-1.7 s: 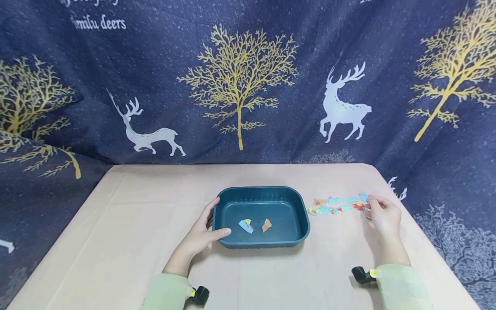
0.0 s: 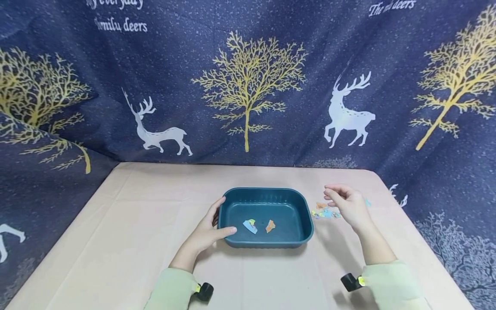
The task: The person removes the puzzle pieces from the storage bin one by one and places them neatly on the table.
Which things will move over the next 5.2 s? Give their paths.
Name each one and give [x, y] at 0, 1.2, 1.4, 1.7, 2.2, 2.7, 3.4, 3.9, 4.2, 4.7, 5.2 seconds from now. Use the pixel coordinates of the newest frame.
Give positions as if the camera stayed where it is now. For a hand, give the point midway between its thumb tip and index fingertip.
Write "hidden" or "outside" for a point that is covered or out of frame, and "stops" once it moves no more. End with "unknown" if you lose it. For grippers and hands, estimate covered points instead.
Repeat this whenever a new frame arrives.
orange puzzle piece: [270, 226] [270, 226] [270, 226] [270, 226] [270, 226] [269, 226] [267, 225] [271, 217] [278, 212] [298, 206] [320, 205]
right hand: [326, 189] [281, 201] [276, 204] [268, 209] [267, 217] [269, 222] [270, 225] [272, 215] [280, 210] [302, 202] [325, 203]

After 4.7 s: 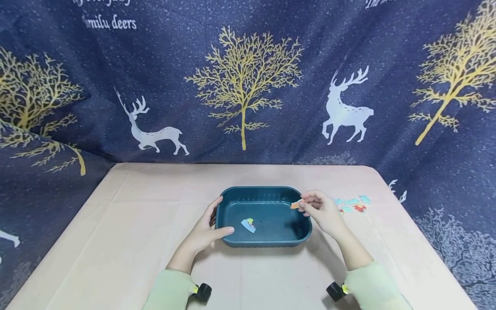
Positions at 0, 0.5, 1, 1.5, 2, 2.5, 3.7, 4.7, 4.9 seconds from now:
orange puzzle piece: [296, 205] [318, 204] [342, 206] [360, 207] [374, 207] [374, 209] [374, 209] hidden hidden
right hand: [300, 201] [323, 201] [346, 205] [370, 205] [381, 206] [383, 208] [380, 200] [348, 192] [340, 191]

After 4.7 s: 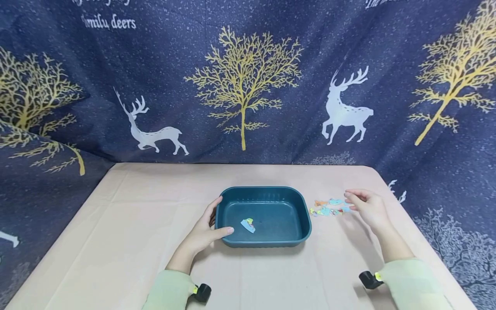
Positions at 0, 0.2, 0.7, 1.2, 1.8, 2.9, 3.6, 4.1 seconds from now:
right hand: [347, 192] [340, 191] [321, 192] [307, 193] [282, 199] [248, 214] [246, 223] [248, 224]

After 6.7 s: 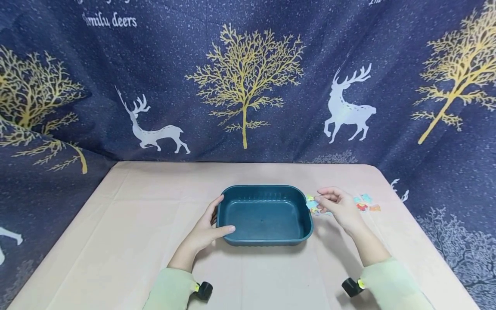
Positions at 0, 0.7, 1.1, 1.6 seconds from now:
blue and yellow puzzle piece: [312, 202] [344, 198] [366, 195] [375, 195]
right hand: [316, 196] [353, 195] [373, 192] [385, 194]

